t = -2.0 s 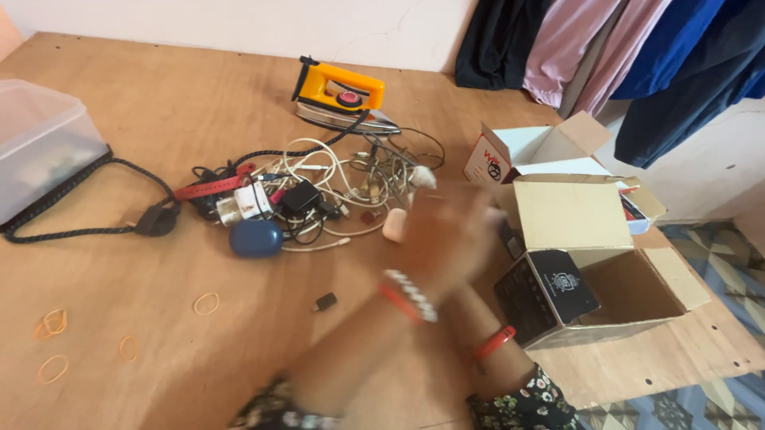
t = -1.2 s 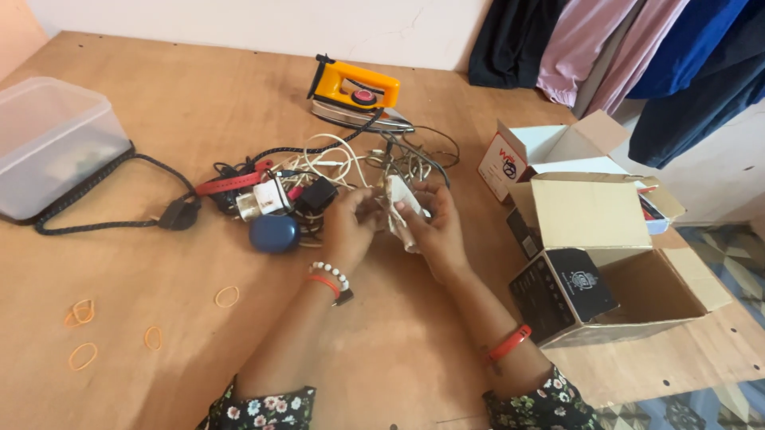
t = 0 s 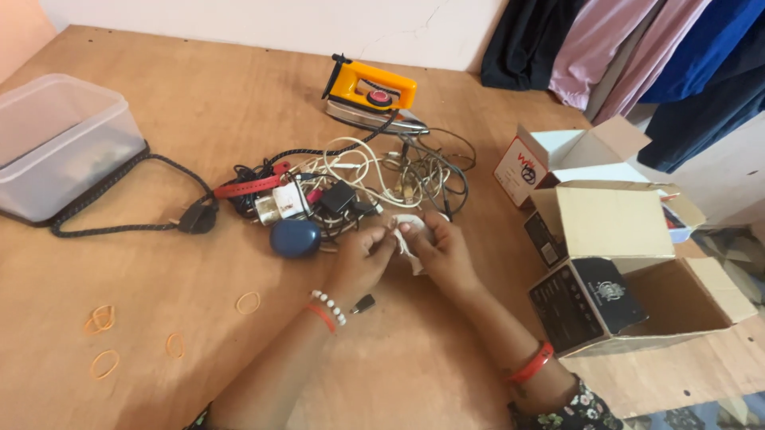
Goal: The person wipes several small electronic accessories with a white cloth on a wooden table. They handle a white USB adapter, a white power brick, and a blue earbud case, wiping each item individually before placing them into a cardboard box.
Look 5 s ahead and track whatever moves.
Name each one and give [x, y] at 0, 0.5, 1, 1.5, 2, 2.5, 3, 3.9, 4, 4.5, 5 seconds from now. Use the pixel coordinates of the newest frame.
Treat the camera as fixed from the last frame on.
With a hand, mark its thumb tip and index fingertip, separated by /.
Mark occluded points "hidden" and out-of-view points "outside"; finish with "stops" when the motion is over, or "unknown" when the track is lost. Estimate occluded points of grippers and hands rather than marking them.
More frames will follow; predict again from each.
white cloth: [409, 239] [408, 236] [416, 237] [419, 242] [398, 242] [412, 247] [407, 246] [405, 250] [410, 251] [411, 223] [403, 253]
small red USB adapter: [392, 229] [390, 227] [406, 237] [404, 239] [390, 224] [397, 231] [394, 231] [423, 240] [426, 241] [447, 247] hidden
left hand: [398, 236]/[403, 248] [392, 225]/[401, 228] [401, 236]/[407, 243] [396, 234]/[404, 246] [389, 226]/[390, 224] [402, 235]/[404, 210] [391, 237]/[392, 219] [396, 233]/[398, 243] [399, 236]/[399, 245] [437, 260]/[433, 247] [693, 283]/[690, 286]
right hand: [404, 227]/[401, 229] [405, 227]/[404, 213] [417, 216]/[404, 221] [414, 218]/[404, 226] [402, 231]/[391, 212] [411, 234]/[399, 228] [411, 220]/[398, 226] [409, 222]/[398, 237] [413, 220]/[400, 236] [424, 224]/[408, 227] [401, 234]/[394, 245]

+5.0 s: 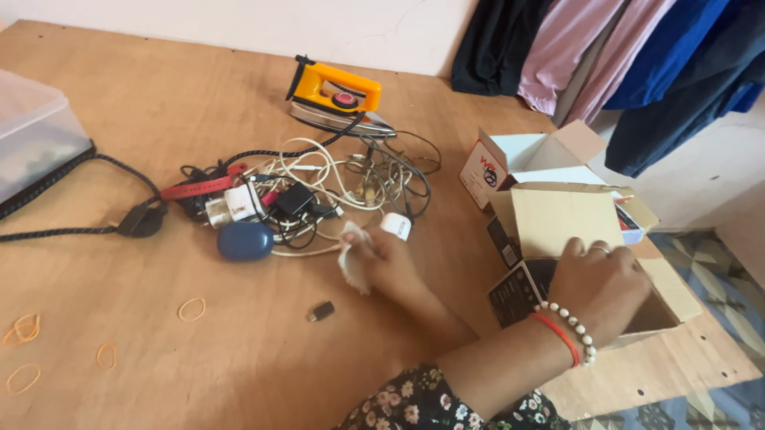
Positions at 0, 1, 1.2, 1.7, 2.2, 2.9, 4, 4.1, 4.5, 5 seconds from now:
white cloth: [354, 256] [360, 239] [364, 231] [371, 235] [360, 243] [362, 240] [357, 240] [360, 244] [371, 241] [372, 239]
small black USB adapter: [322, 312] hidden hidden hidden [349, 219] [351, 218] hidden hidden [360, 228] [358, 230]
left hand: [630, 288]/[628, 291] [338, 231]/[334, 240] [350, 211]/[346, 213] [364, 224]/[366, 219] [345, 222]/[352, 214] [342, 224]/[347, 214] [344, 243]/[350, 226] [349, 241]/[351, 225] [355, 240]/[353, 221] [359, 244]/[362, 230]
right hand: [352, 237]/[345, 248] [367, 226]/[359, 234] [367, 223]/[366, 213] [371, 214]/[363, 225] [352, 230]/[353, 224] [360, 223]/[372, 213] [350, 227]/[351, 218] [357, 224]/[357, 224] [374, 219]/[360, 224] [369, 218]/[366, 224]

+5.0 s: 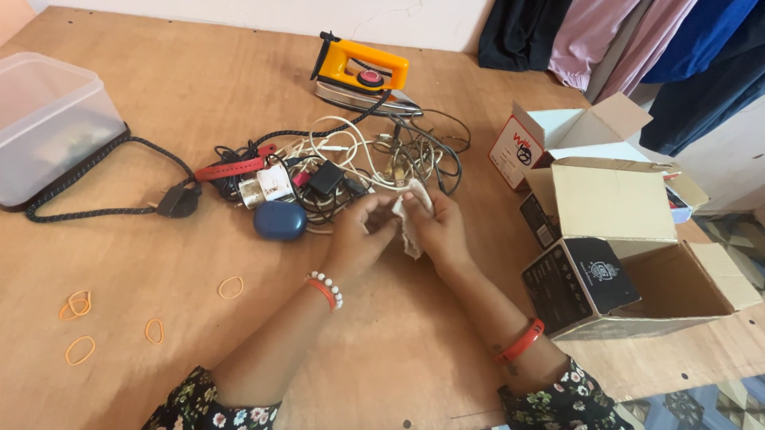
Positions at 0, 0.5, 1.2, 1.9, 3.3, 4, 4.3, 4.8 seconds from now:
white cloth: [411, 217] [404, 216] [409, 212] [406, 226] [414, 210] [405, 219] [410, 218] [416, 202]
small black USB adapter: [393, 209] [386, 199] hidden hidden [381, 197] [383, 200] [390, 203] [422, 187]
left hand: [398, 222]/[401, 208] [386, 208]/[387, 196] [394, 212]/[400, 201] [395, 211]/[392, 203] [381, 203]/[382, 191] [384, 210]/[384, 189] [387, 210]/[390, 199] [416, 196]/[424, 184]
right hand: [408, 195]/[404, 202] [400, 202]/[395, 200] [409, 195]/[422, 186] [399, 210]/[392, 207] [415, 201]/[426, 182] [395, 212]/[392, 196] [400, 209]/[398, 197] [409, 197]/[393, 200]

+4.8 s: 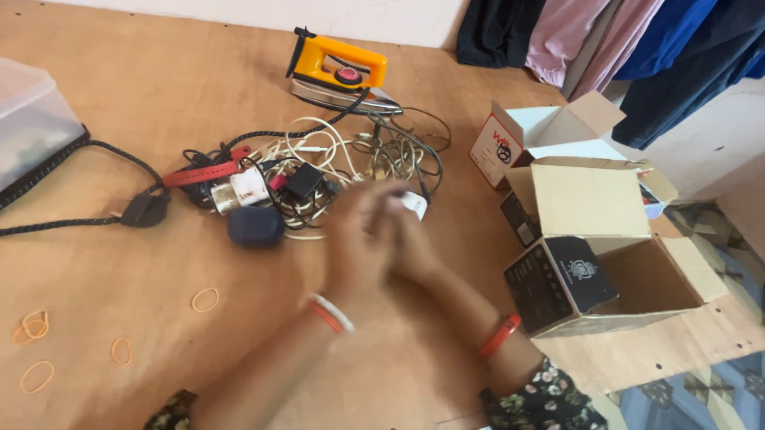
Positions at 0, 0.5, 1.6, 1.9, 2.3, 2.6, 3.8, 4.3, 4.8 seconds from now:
white cloth: [394, 207] [379, 229] [403, 220] [390, 212] [373, 233] [370, 234] [377, 230] [369, 233] [375, 229]
dark USB flash drive: [333, 192] [333, 192] [341, 195] [368, 197] [360, 215] [354, 222] [355, 198] [346, 198] [359, 203]
left hand: [391, 203]/[399, 191] [647, 275]/[637, 275] [328, 196]/[334, 189] [363, 179]/[373, 191] [359, 200]/[362, 207] [355, 197]/[362, 208] [361, 204]/[365, 199] [345, 196]/[360, 181] [355, 202]/[366, 191]
right hand: [387, 202]/[372, 206] [368, 230]/[368, 222] [395, 201]/[399, 200] [393, 197]/[386, 186] [371, 225]/[375, 206] [368, 223]/[368, 207] [382, 213]/[380, 198] [370, 224]/[367, 206] [378, 214]/[376, 198]

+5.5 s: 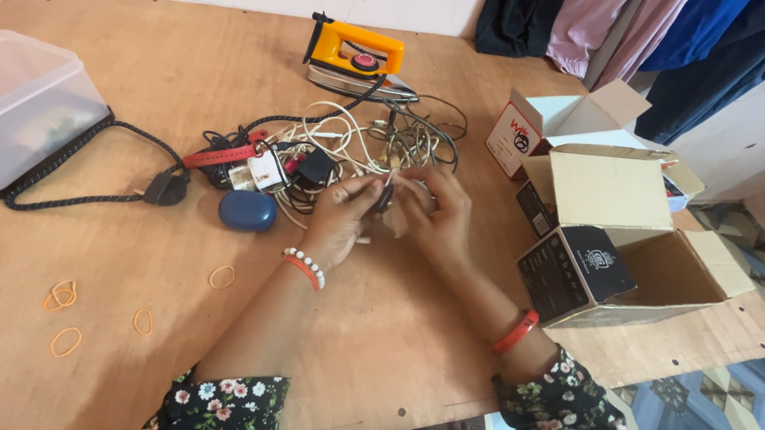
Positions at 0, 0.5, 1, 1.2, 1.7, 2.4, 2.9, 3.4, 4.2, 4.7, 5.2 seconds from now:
white cloth: [400, 208] [407, 205] [394, 207] [400, 209] [401, 202] [391, 210] [397, 211] [395, 212] [390, 218] [397, 210] [433, 206]
dark USB flash drive: [385, 196] [391, 199] [384, 190] [390, 195] [381, 183] [376, 174] [385, 179] [385, 189] [366, 179] [403, 184] [452, 189]
left hand: [377, 185]/[388, 179] [387, 191]/[396, 180] [375, 179]/[388, 175] [378, 186]/[386, 173] [376, 187]/[380, 167] [373, 184]/[377, 163] [377, 186]/[385, 173] [379, 190]/[386, 176] [369, 182]/[361, 167] [382, 194]/[385, 169] [442, 201]/[452, 186]
right hand: [403, 188]/[405, 172] [410, 187]/[411, 172] [397, 198]/[392, 182] [404, 192]/[396, 178] [412, 189]/[400, 177] [396, 201]/[384, 185] [398, 197]/[398, 182] [392, 204]/[394, 177] [393, 209]/[388, 190] [397, 194]/[393, 176] [395, 204]/[391, 190]

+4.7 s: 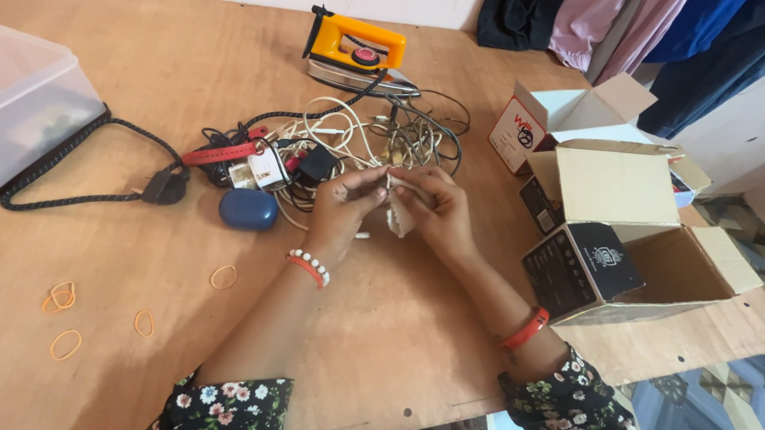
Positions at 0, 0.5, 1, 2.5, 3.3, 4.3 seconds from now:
white cloth: [399, 208] [435, 203] [396, 218] [414, 206] [415, 206] [397, 183]
dark USB flash drive: [405, 181] [456, 188] hidden hidden hidden hidden
white plug adapter: [257, 170] [257, 170] [257, 170] [275, 175] [380, 204] [385, 183]
black charger with cord: [317, 164] [317, 164] [317, 164] [317, 164] [345, 185] [353, 177]
left hand: [384, 192]/[387, 167] [446, 199]/[456, 185] [673, 266]/[687, 246] [293, 192]/[284, 143] [349, 171]/[385, 180] [365, 163]/[397, 159]
right hand: [399, 192]/[395, 173] [397, 201]/[392, 187] [391, 206]/[387, 192] [414, 188]/[408, 178] [396, 203]/[391, 182] [385, 207]/[392, 162]

